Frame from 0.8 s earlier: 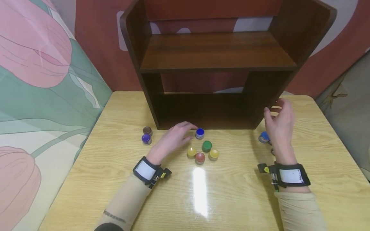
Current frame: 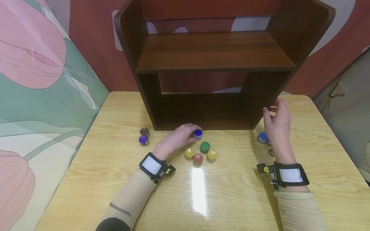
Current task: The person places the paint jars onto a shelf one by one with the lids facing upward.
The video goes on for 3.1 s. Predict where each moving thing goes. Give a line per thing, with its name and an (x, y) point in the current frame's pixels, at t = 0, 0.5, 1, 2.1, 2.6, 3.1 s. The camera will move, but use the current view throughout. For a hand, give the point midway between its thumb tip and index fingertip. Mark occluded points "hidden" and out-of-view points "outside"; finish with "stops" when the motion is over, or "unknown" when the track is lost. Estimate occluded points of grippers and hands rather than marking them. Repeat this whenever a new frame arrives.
dark blue paint jar: (198, 134) (198, 134) (194, 125) (184, 103) (177, 88) (169, 66)
left hand: (202, 135) (202, 134) (198, 124) (188, 102) (180, 86) (173, 63)

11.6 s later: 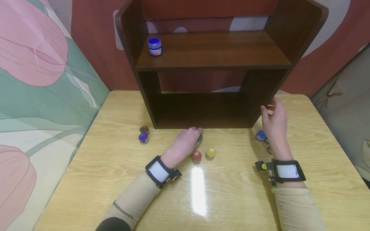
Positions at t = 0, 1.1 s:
green paint jar: (199, 139) (203, 128)
left hand: (202, 140) (209, 126)

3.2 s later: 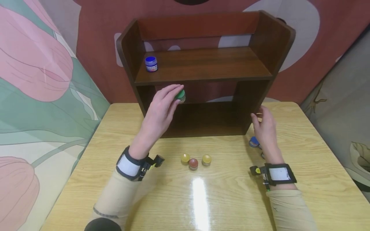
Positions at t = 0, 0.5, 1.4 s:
green paint jar: (180, 96) (180, 80) (179, 69)
left hand: (183, 94) (183, 77) (183, 65)

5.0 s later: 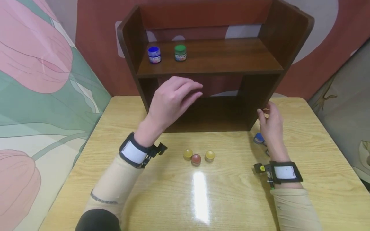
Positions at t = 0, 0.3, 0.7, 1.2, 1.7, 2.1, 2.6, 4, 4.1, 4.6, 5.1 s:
yellow paint jar: (188, 155) (188, 155) (188, 155) (188, 155) (188, 153) (188, 152) (187, 150) stops
left hand: (203, 90) (203, 114) (196, 139) (193, 153) (192, 156) (192, 156) (190, 153) (191, 149) (191, 150) (189, 150) (188, 149)

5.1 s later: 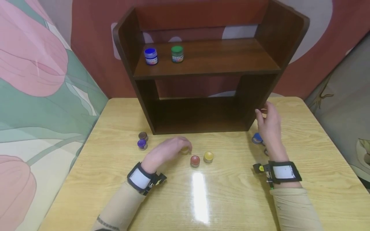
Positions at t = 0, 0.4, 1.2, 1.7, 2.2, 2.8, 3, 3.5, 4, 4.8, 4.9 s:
yellow paint jar: (184, 150) (184, 149) (184, 147) (185, 147) (184, 139) (188, 131) (190, 128) (194, 117) (195, 100) (205, 80) (205, 78)
left hand: (186, 150) (189, 149) (187, 148) (189, 148) (189, 140) (193, 132) (194, 128) (197, 117) (199, 100) (209, 79) (209, 77)

